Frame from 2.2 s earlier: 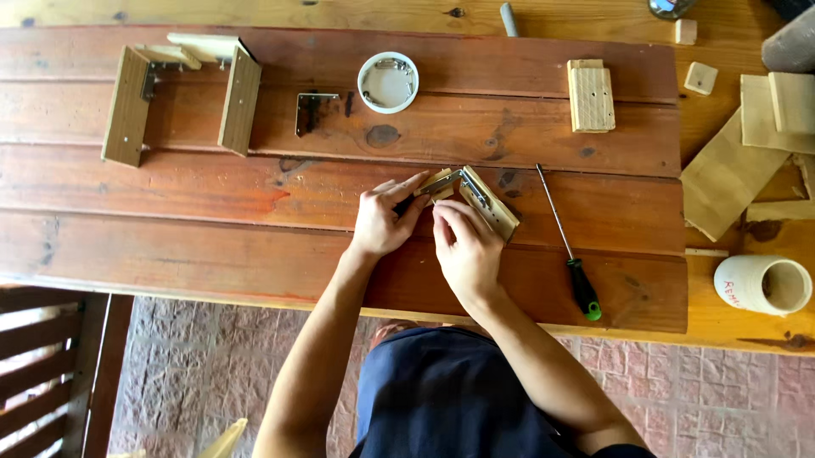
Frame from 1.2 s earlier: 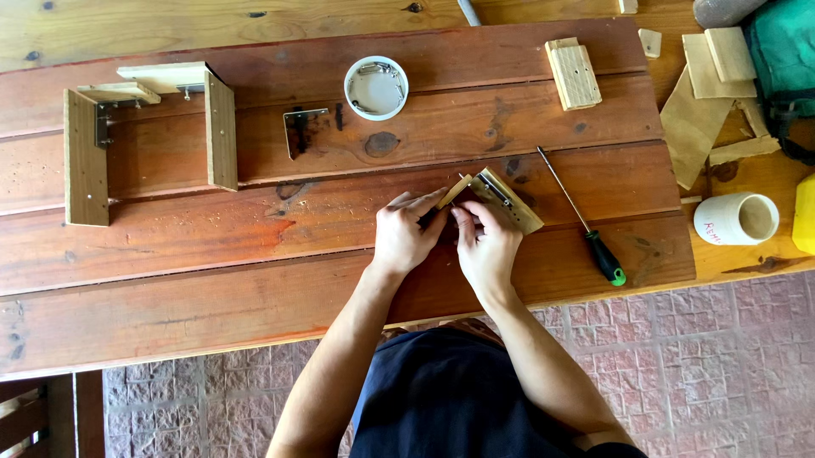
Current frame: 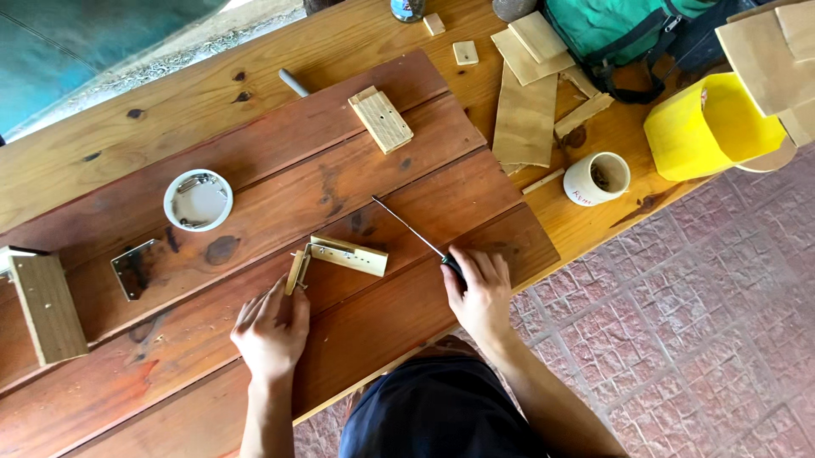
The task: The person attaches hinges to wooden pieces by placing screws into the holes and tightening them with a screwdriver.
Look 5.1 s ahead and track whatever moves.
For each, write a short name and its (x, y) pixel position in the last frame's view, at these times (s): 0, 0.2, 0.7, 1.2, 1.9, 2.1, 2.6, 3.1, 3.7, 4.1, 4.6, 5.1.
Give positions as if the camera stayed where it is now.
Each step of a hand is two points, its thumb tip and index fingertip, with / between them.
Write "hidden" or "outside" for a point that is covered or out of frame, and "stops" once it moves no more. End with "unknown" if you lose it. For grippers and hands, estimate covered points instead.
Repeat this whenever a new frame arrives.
screwdriver with black and green handle: (446, 258) (447, 260) (398, 345) (392, 347) (393, 348) (397, 345) (396, 345) (400, 337) stops
right hand: (444, 264)/(451, 250) (452, 268)/(453, 251) (395, 356)/(385, 337) (386, 359)/(380, 341) (384, 366)/(387, 345) (395, 350)/(388, 334) (393, 351)/(383, 336) (386, 356)/(392, 325) (390, 350)/(395, 334) (389, 350)/(401, 335) (387, 344)/(393, 333) (394, 342)/(393, 326)

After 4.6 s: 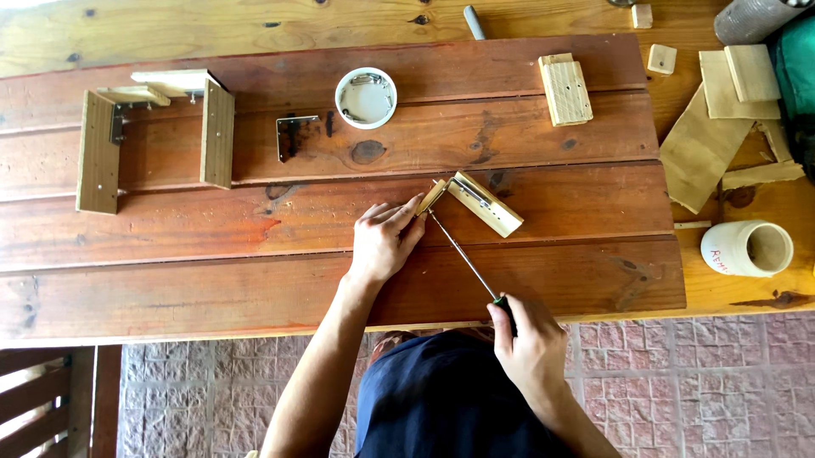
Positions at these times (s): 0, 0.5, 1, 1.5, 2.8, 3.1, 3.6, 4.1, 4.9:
right hand: (493, 305)/(501, 297) (498, 306)/(500, 291) (503, 301)/(497, 292) (492, 303)/(512, 290) (492, 300)/(498, 292) (501, 297)/(518, 294) (497, 303)/(508, 300) (498, 298)/(511, 297) (488, 306)/(474, 298)

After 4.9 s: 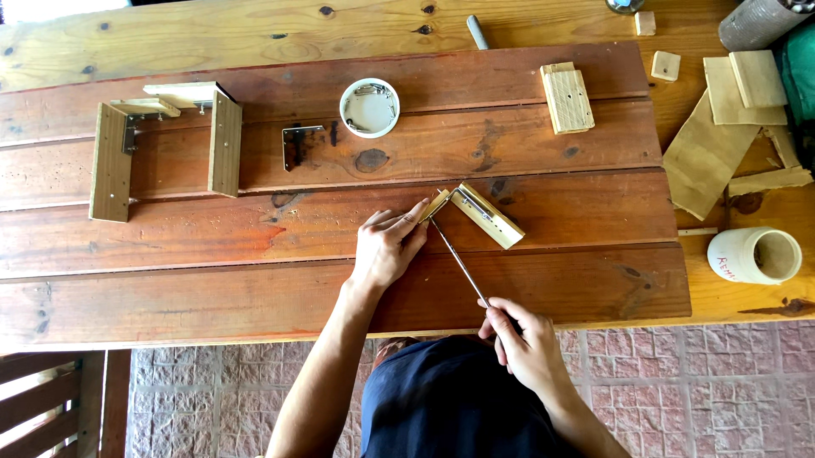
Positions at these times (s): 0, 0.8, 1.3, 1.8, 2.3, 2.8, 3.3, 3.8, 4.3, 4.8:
L-shaped wooden assembly with metal bracket: (470, 209) (471, 210) (469, 210) (472, 209) (474, 212) (479, 216) (491, 208) (483, 209) (453, 231) (337, 290)
screwdriver with black and green handle: (488, 307) (486, 309) (492, 312) (489, 309) (495, 304) (551, 306) (626, 229) (620, 225) stops
left hand: (423, 222)/(425, 201) (427, 221)/(428, 201) (426, 221)/(425, 198) (426, 219)/(429, 200) (427, 220)/(431, 199) (431, 220)/(435, 202) (450, 224)/(444, 201) (440, 223)/(436, 210) (406, 255)/(405, 236) (283, 311)/(271, 296)
right hand: (491, 313)/(477, 305) (484, 317)/(476, 302) (500, 307)/(477, 303) (480, 320)/(486, 306) (500, 305)/(485, 300) (549, 319)/(540, 303) (621, 235)/(629, 223) (516, 214)/(518, 192) (466, 247)/(467, 222) (353, 284)/(351, 273)

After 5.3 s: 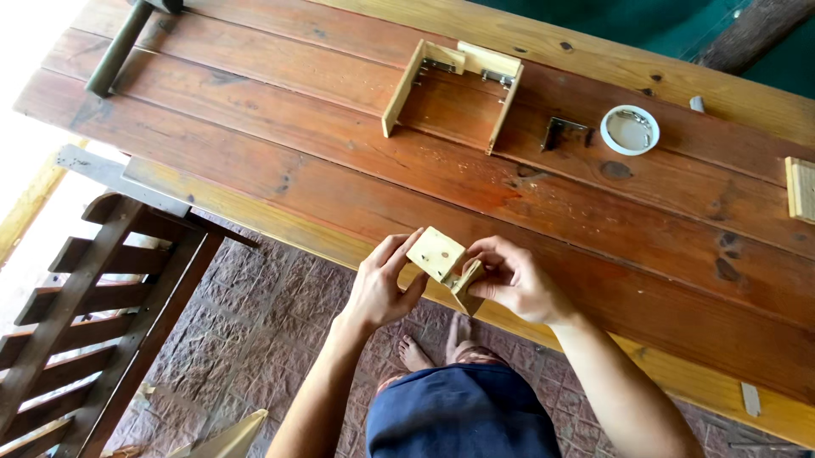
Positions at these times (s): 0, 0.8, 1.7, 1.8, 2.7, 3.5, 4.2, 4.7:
L-shaped wooden assembly with metal bracket: (451, 267) (394, 186) (378, 150) (381, 150) (389, 143) stops
left hand: (425, 270)/(425, 229) (356, 173)/(365, 153) (366, 156)/(361, 112) (369, 152)/(363, 111) (368, 143)/(365, 102) (454, 235)/(463, 217) (544, 239)/(546, 222) (549, 190)/(546, 173)
right hand: (466, 292)/(466, 254) (407, 192)/(397, 191) (402, 164)/(399, 144) (406, 164)/(403, 149) (407, 158)/(414, 139) (528, 257)/(535, 251) (618, 292)/(617, 283) (590, 188)/(586, 177)

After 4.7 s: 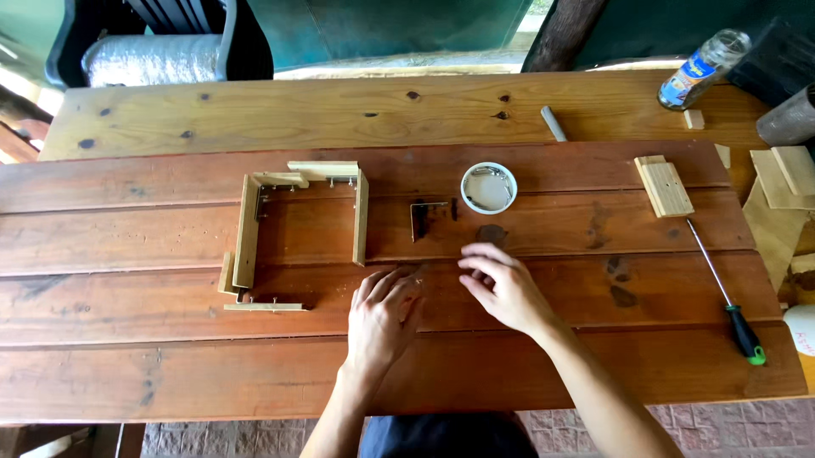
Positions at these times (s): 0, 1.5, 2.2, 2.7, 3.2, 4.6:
metal L-shaped bracket: (418, 210) (533, 246) stops
small wooden board with drilled holes: (666, 188) (666, 188) (666, 188) (666, 188) (673, 187) (563, 299)
left hand: (427, 298)/(418, 280) (518, 270)/(521, 270) (543, 270)/(540, 261) (638, 183)/(637, 179) (644, 176)/(649, 167) (547, 335)/(529, 311)
right hand: (466, 278)/(458, 267) (586, 263)/(580, 259) (625, 271)/(623, 268) (681, 226)/(731, 214) (669, 222)/(704, 210) (590, 320)/(577, 273)

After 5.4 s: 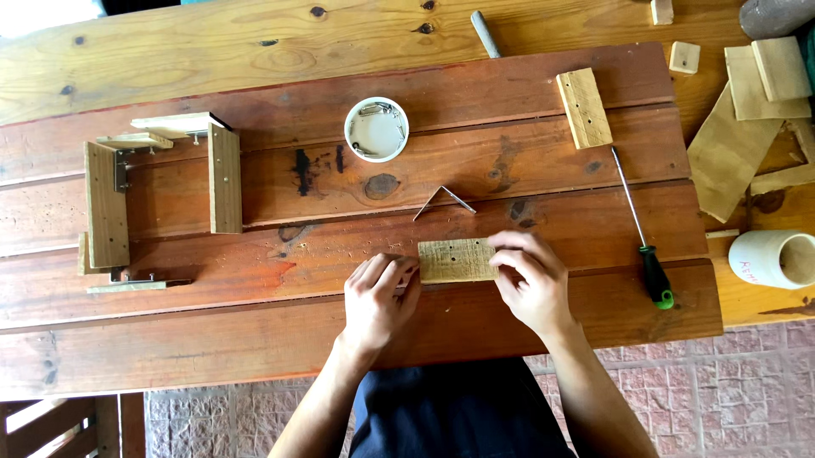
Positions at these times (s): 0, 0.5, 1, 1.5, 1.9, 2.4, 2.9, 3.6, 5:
metal L-shaped bracket: (442, 190) (442, 190) (442, 190) (442, 190) (442, 190) (449, 188) (464, 252) (470, 238) (469, 240)
small wooden board with drilled holes: (457, 260) (448, 268) (441, 277) (441, 258) (443, 252) stops
left hand: (414, 270)/(416, 263) (407, 278)/(409, 272) (412, 283)/(404, 279) (417, 272)/(404, 257) (422, 266)/(407, 253) (411, 199)/(416, 198) (466, 228)/(473, 226) (429, 249)/(431, 239) (427, 242)/(430, 234)
right hand: (499, 254)/(490, 264) (485, 270)/(483, 280) (476, 273)/(475, 283) (475, 259)/(475, 233) (476, 252)/(476, 233) (486, 249)/(484, 233) (479, 250)/(476, 239) (473, 240)/(472, 227) (472, 243)/(470, 231)

